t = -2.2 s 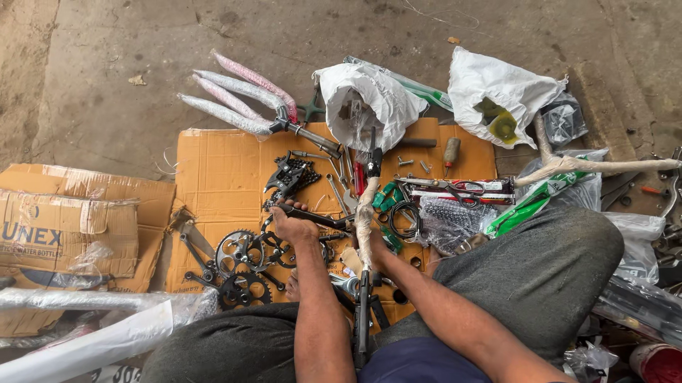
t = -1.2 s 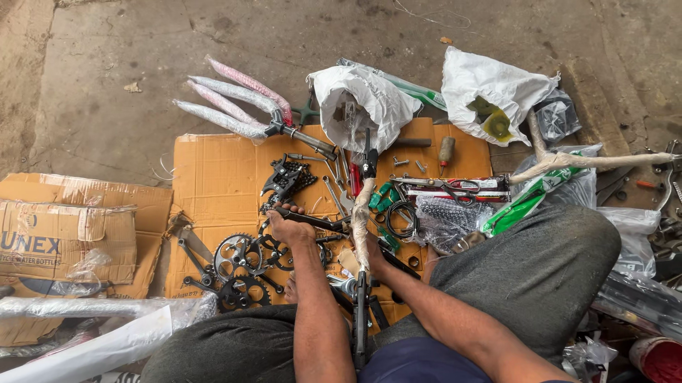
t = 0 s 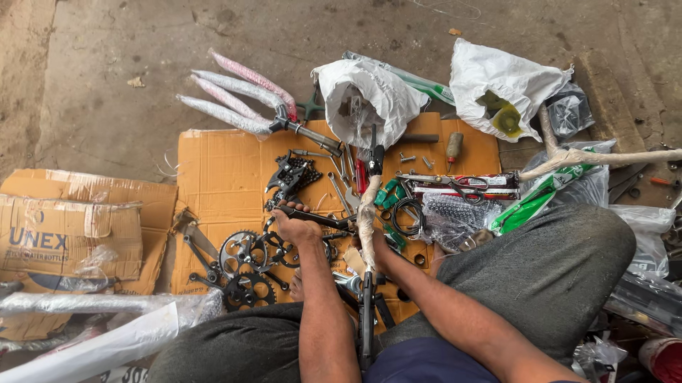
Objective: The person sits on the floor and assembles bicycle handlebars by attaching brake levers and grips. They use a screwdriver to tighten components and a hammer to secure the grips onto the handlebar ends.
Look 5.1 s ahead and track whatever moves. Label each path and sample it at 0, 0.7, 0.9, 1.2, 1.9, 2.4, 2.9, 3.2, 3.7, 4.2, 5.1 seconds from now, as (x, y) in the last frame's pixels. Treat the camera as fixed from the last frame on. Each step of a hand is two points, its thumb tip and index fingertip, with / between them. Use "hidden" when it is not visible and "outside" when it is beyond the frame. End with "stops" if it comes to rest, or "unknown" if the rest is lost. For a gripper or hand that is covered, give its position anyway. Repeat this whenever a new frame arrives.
handlebar with black stem, grips and brake levers: (365, 221) (363, 222) (364, 220) (363, 222) (364, 216) (367, 220) (368, 217) (375, 211) (376, 160) (274, 145) (223, 141)
left hand: (271, 215)/(283, 203) (269, 215)/(281, 202) (271, 213)/(283, 202) (270, 213)/(283, 201) (266, 209)/(277, 195) (265, 210)/(279, 193) (261, 213)/(282, 193) (263, 171)/(279, 165) (345, 194)/(341, 166) (296, 152)/(289, 156) (259, 127)/(263, 133)
right hand: (363, 225)/(356, 232) (359, 227)/(357, 231) (359, 227)/(355, 234) (360, 223)/(357, 234) (355, 231)/(358, 227) (366, 221)/(360, 228) (376, 201)/(364, 209) (376, 189)/(366, 194) (372, 179)/(363, 163) (370, 282)/(370, 256) (355, 249)/(354, 229)

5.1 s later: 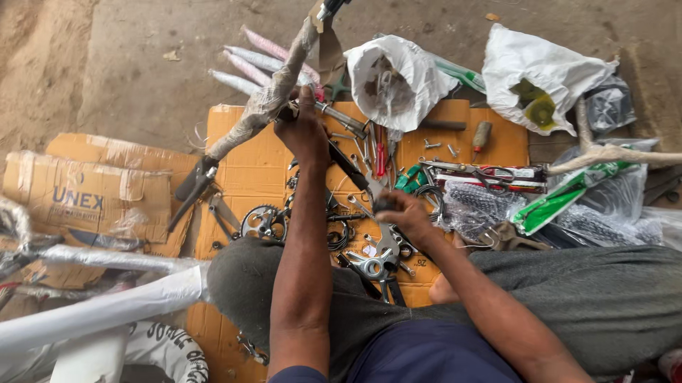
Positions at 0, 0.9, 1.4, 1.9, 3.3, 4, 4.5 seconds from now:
handlebar with black stem, grips and brake levers: (269, 104) (267, 108) (286, 118) (318, 120) (600, 45) (601, 76) (601, 76)
bare handlebar wrapped in paper and plastic: (597, 153) (597, 153) (597, 153) (597, 153) (597, 153) (588, 141) (580, 196)
left hand: (304, 89)/(307, 95) (300, 86)/(303, 86) (312, 103)/(312, 104) (345, 111)/(343, 108) (403, 185)/(394, 179) (410, 197)/(402, 189) (423, 196)/(422, 182)
right hand: (381, 220)/(381, 202) (361, 192)/(365, 170) (347, 194)/(354, 175) (360, 197)/(367, 182) (596, 74)/(590, 83) (558, 143)/(582, 141) (570, 208)/(561, 185)

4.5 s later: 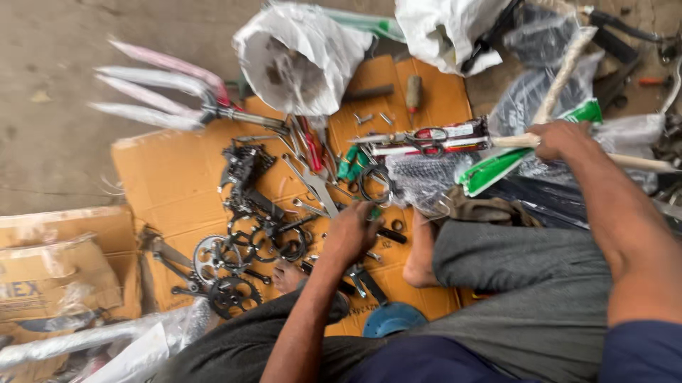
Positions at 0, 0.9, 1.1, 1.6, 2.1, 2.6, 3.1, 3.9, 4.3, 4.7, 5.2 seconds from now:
bare handlebar wrapped in paper and plastic: (549, 138) (534, 235) (477, 289) (163, 247) (176, 193) (148, 198) (122, 221) (114, 269) (96, 262) (19, 344) (48, 339)
red and black Ranger packet: (428, 140) (376, 191) (383, 254) (342, 277) stops
left hand: (379, 216)/(374, 198) (441, 235)/(423, 214) (393, 239)/(370, 218) (264, 220)/(272, 231) (252, 203)/(262, 215) (219, 195)/(233, 209) (205, 219)/(221, 227) (190, 205)/(201, 204) (159, 224)/(190, 228) (102, 236)/(139, 237) (110, 223)/(144, 221)
right hand: (541, 152)/(527, 127) (506, 189)/(494, 159) (464, 192)/(436, 181) (344, 289)/(363, 246) (304, 272)/(307, 254) (295, 283)/(292, 263) (315, 286)/(317, 265) (293, 243)/(296, 230) (311, 266)/(312, 269) (371, 285)/(363, 255) (374, 266)/(377, 262)

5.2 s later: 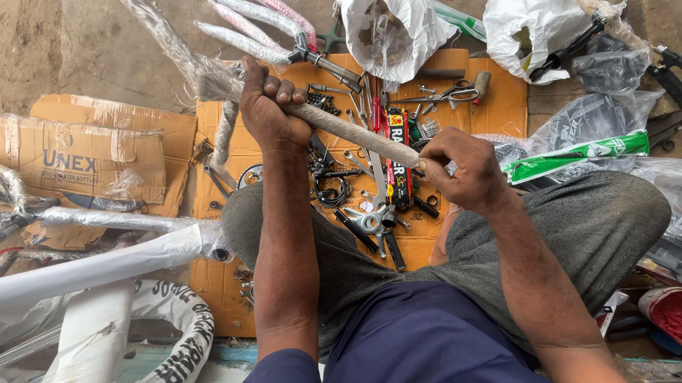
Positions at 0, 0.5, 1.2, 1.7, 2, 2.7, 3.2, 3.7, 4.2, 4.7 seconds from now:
bare handlebar wrapped in paper and plastic: (216, 80) (218, 86) (220, 91) (235, 81) (233, 77) (264, 54) (293, 40) (264, 68) (255, 73) (252, 81)
left hand: (241, 63)/(261, 73) (246, 68)/(263, 79) (239, 73)/(261, 79) (255, 69)/(275, 79) (252, 68)/(274, 75) (294, 60)/(313, 75) (309, 58)/(333, 70) (283, 68)/(306, 72) (284, 66)/(305, 74) (293, 73)/(300, 83)
right hand: (422, 163)/(426, 158) (413, 159)/(418, 168) (424, 151)/(426, 158) (390, 181)/(378, 174) (416, 162)/(405, 154) (432, 129)/(421, 142) (457, 108)/(438, 122) (371, 176)/(365, 176) (398, 180)/(387, 156) (380, 164)/(376, 176)

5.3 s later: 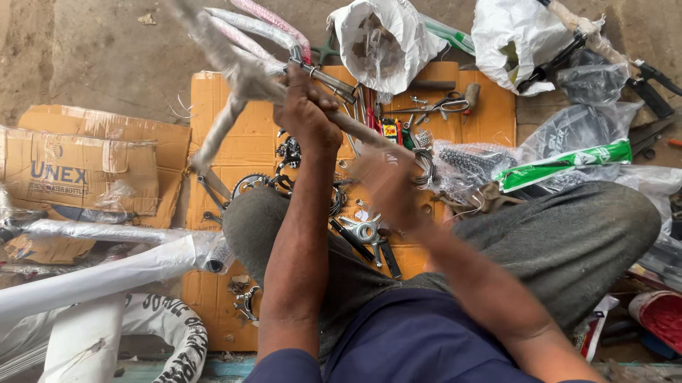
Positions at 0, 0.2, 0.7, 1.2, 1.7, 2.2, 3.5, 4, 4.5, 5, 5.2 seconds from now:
bare handlebar wrapped in paper and plastic: (250, 79) (241, 92) (242, 80) (280, 87) (257, 94) (279, 94) (213, 37) (231, 52) (201, 59) (258, 56) (273, 64)
left hand: (290, 70)/(300, 81) (274, 74)/(290, 87) (278, 69)/(295, 78) (308, 79)/(318, 91) (297, 87)/(305, 96) (317, 82)/(322, 89) (257, 33)/(275, 53) (283, 57)/(291, 76) (234, 55)/(249, 64) (297, 56)/(302, 70) (300, 55)/(306, 65)
right hand: (370, 159)/(359, 163) (340, 201)/(339, 204) (381, 136)/(367, 144) (370, 127)/(368, 116) (386, 135)/(382, 141) (384, 94)/(379, 114) (342, 138)/(367, 120) (336, 161)/(334, 159) (327, 171)/(329, 156) (345, 202)/(343, 195) (346, 205)/(346, 200)

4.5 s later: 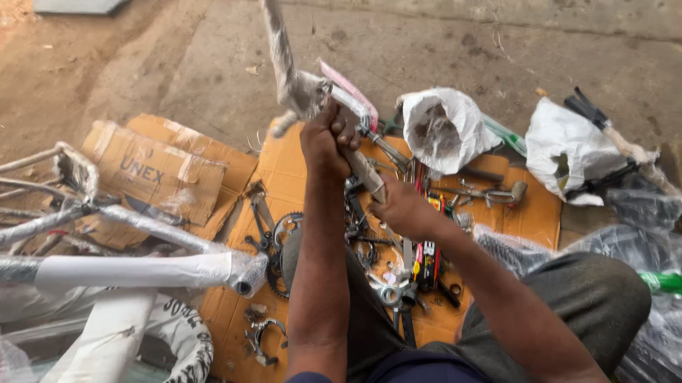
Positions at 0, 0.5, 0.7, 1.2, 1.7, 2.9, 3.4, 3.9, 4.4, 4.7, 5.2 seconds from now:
bare handlebar wrapped in paper and plastic: (300, 96) (344, 104) (354, 113) (331, 97) (322, 90) (273, 92) (275, 105) (274, 100) (338, 95) (324, 104) (399, 129)
left hand: (327, 98)/(336, 108) (374, 111)/(374, 122) (376, 111)/(379, 120) (355, 93)/(366, 101) (345, 90)/(358, 98) (296, 80)/(305, 90) (295, 87)/(305, 99) (298, 86)/(308, 93) (372, 101)/(371, 118) (356, 100)/(360, 116) (432, 140)/(422, 161)
right hand: (371, 210)/(375, 198) (381, 240)/(380, 234) (381, 244)/(380, 240) (408, 262)/(402, 253) (388, 224)/(383, 224) (438, 196)/(430, 200) (413, 216)/(421, 215) (399, 228)/(395, 238) (441, 166)/(444, 164) (388, 205)/(401, 185) (479, 153)/(477, 160)

